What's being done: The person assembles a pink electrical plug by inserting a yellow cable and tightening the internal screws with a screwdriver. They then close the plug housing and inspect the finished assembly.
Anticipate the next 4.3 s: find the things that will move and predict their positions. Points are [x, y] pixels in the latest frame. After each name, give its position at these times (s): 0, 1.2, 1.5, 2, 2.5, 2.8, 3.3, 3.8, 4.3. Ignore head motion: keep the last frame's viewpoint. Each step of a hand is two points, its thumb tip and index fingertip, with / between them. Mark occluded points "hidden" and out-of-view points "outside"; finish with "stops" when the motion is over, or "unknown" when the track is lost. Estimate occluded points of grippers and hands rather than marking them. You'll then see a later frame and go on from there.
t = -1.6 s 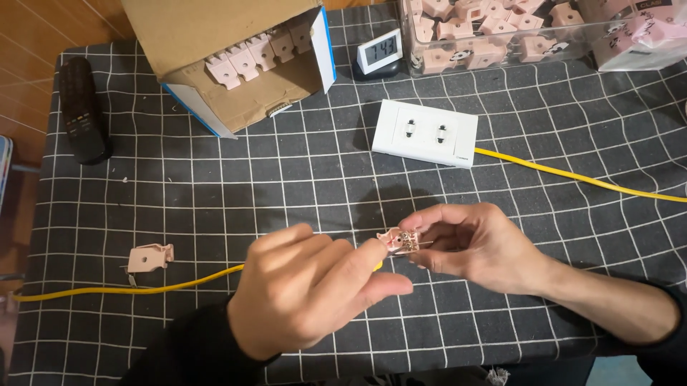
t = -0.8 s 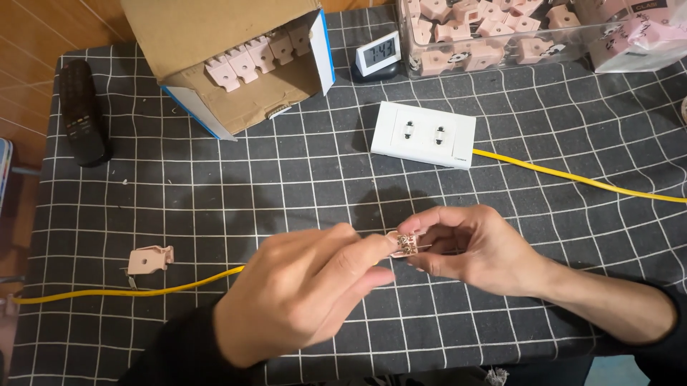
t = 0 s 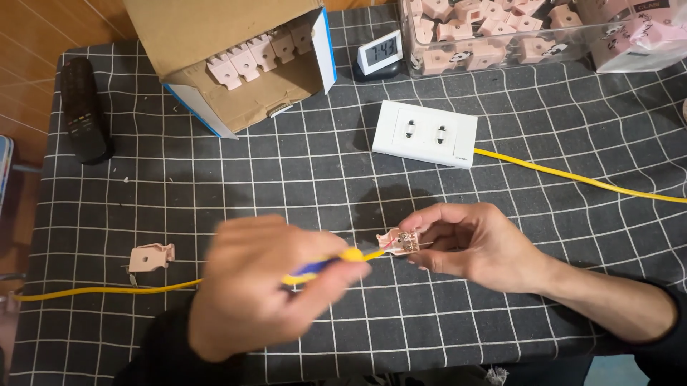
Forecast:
yellow and blue screwdriver: [341, 258] [354, 218] stops
yellow cable with stripped wire ends: [193, 283] [207, 280] [205, 280] [207, 290] [209, 290] [211, 280] [214, 276] [159, 242] [166, 232]
left hand: [366, 262]/[347, 257] [391, 245]/[385, 251] [391, 244]/[383, 247] [401, 254]/[400, 258] [407, 257]/[404, 265] [401, 254]/[402, 259] [412, 264]/[417, 266] [319, 184]/[324, 155] [412, 252]/[409, 213]
right hand: [414, 263]/[400, 234] [412, 251]/[405, 241] [415, 248]/[407, 224] [420, 246]/[416, 231] [418, 246]/[414, 229] [419, 247]/[413, 232] [421, 247]/[410, 224] [421, 230]/[413, 219] [425, 232]/[416, 220]

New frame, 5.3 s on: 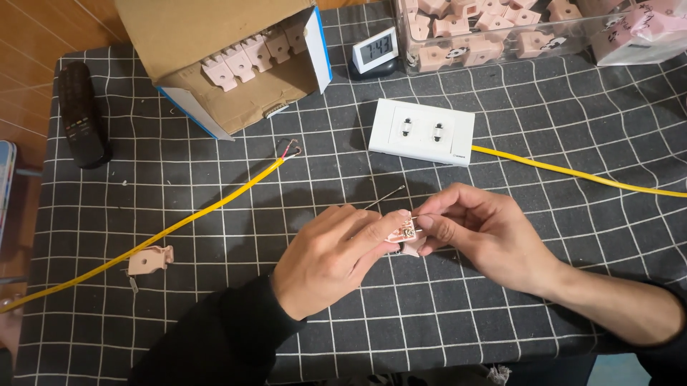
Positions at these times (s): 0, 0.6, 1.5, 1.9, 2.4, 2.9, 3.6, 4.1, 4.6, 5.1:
pink plug body with metal prongs: [401, 228] [402, 233] [403, 235] [404, 238] [404, 242] [399, 237] [420, 192] [407, 211] [399, 235] [399, 239]
yellow and blue screwdriver: [369, 206] [369, 206] [369, 206] [369, 206] [369, 206] [369, 206] [339, 212] [336, 223] [347, 254] [349, 255]
left hand: [392, 238]/[403, 216] [400, 240]/[408, 221] [402, 246]/[412, 225] [401, 248]/[413, 225] [398, 251]/[401, 232] [400, 257]/[390, 228] [335, 216]/[323, 221] [335, 236]/[335, 215] [347, 270]/[343, 257] [340, 267]/[340, 262]
right hand: [428, 227]/[418, 221] [422, 238]/[410, 221] [422, 247]/[412, 223] [422, 255]/[411, 226] [421, 242]/[402, 229] [419, 270]/[400, 222] [437, 221]/[433, 180] [425, 243]/[416, 200] [417, 261]/[407, 221] [416, 265]/[409, 225]

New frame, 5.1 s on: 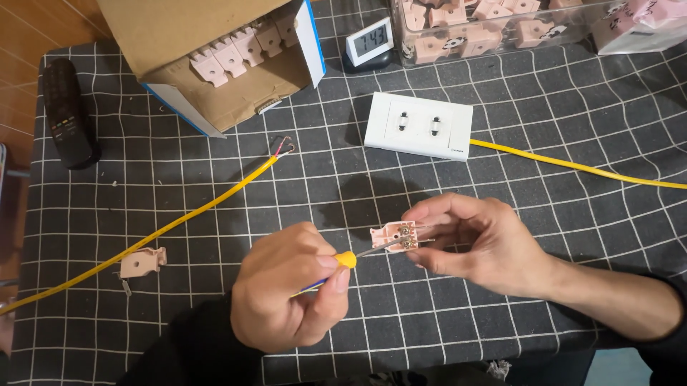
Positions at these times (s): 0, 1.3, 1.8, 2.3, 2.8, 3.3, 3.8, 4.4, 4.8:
yellow and blue screwdriver: [341, 262] [373, 247] [352, 260] [350, 264] [357, 258] [359, 251] [354, 264] [384, 235] [363, 260]
left hand: [336, 268]/[335, 265] [385, 281]/[359, 251] [335, 262]/[357, 235] [355, 285]/[352, 241] [366, 269]/[359, 248] [356, 256]/[357, 243] [364, 280]/[349, 262] [348, 269]/[371, 240] [347, 285]/[367, 240]

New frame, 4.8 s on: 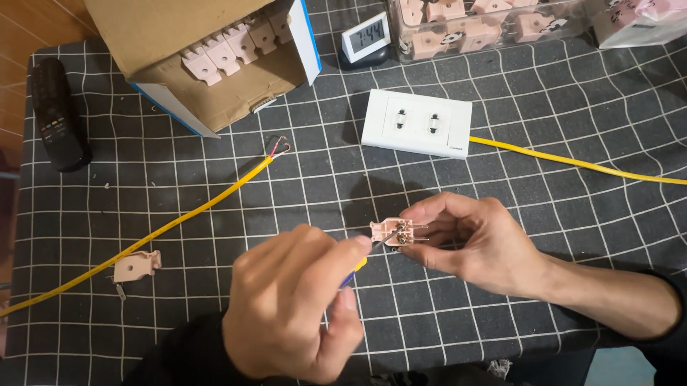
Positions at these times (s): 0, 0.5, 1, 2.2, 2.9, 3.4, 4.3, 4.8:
pink plug body with metal prongs: [394, 232] [393, 231] [393, 232] [393, 229] [395, 230] [401, 208] [401, 203] [406, 199]
yellow and blue screwdriver: [357, 266] [357, 265] [353, 261] [351, 275] [382, 340] [365, 293] [337, 218] [349, 190]
left hand: [343, 289]/[363, 243] [371, 281]/[360, 241] [387, 295]/[349, 238] [362, 270]/[361, 258] [349, 269]/[380, 237] [433, 372]/[390, 363] [354, 255]/[343, 249] [346, 210]/[356, 174]
right hand: [409, 256]/[403, 226] [408, 254]/[402, 224] [409, 255]/[401, 225] [407, 253]/[399, 222] [410, 257]/[401, 222] [410, 232]/[411, 201] [416, 230]/[415, 195] [419, 230]/[419, 190]

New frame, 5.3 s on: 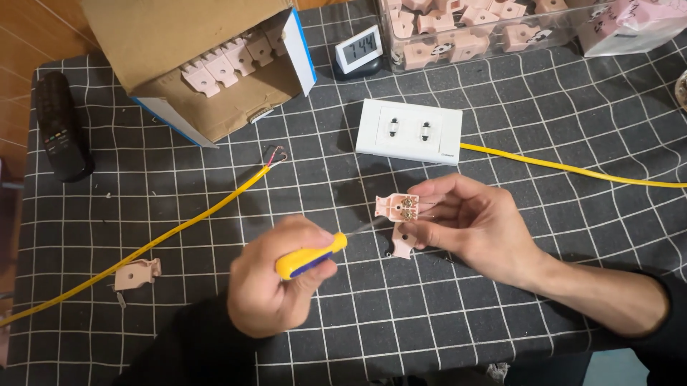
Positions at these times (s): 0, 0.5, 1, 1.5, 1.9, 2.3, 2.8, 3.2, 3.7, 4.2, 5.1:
yellow and blue screwdriver: [332, 246] [346, 265] [348, 263] [347, 249] [349, 250] [349, 254] [350, 259] [351, 263] [355, 249] [360, 254] [363, 249]
left hand: [328, 270]/[325, 240] [354, 289]/[339, 259] [357, 286]/[343, 257] [345, 261]/[348, 248] [362, 271]/[347, 237] [375, 274]/[350, 242] [354, 271]/[346, 238] [352, 270]/[348, 244] [379, 267]/[357, 241] [358, 261]/[358, 243] [368, 266]/[361, 247]
right hand: [412, 234]/[412, 200] [407, 247]/[404, 212] [405, 249]/[405, 214] [407, 240]/[407, 207] stops

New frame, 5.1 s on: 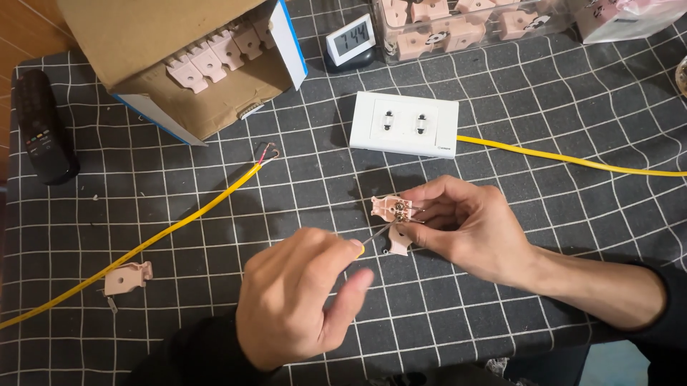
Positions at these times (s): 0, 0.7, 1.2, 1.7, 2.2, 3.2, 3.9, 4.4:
pink plug body with metal prongs: [392, 209] [392, 210] [394, 207] [393, 209] [394, 207] [397, 199] [404, 192] [401, 198]
yellow and blue screwdriver: [357, 251] [356, 255] [347, 259] [347, 257] [353, 256] [307, 195] [332, 203] [332, 203]
left hand: [363, 269]/[356, 249] [355, 266]/[353, 254] [347, 263]/[333, 275] [347, 259]/[333, 271] [364, 260]/[341, 260] [312, 201]/[308, 194] [382, 253]/[366, 251] [391, 262]/[389, 260]
right hand: [402, 234]/[400, 203] [403, 237]/[402, 203] [404, 235]/[408, 206] [403, 237]/[410, 211] [404, 233]/[411, 206] [406, 227]/[408, 195] [416, 185]/[415, 183] [414, 197]/[406, 187]

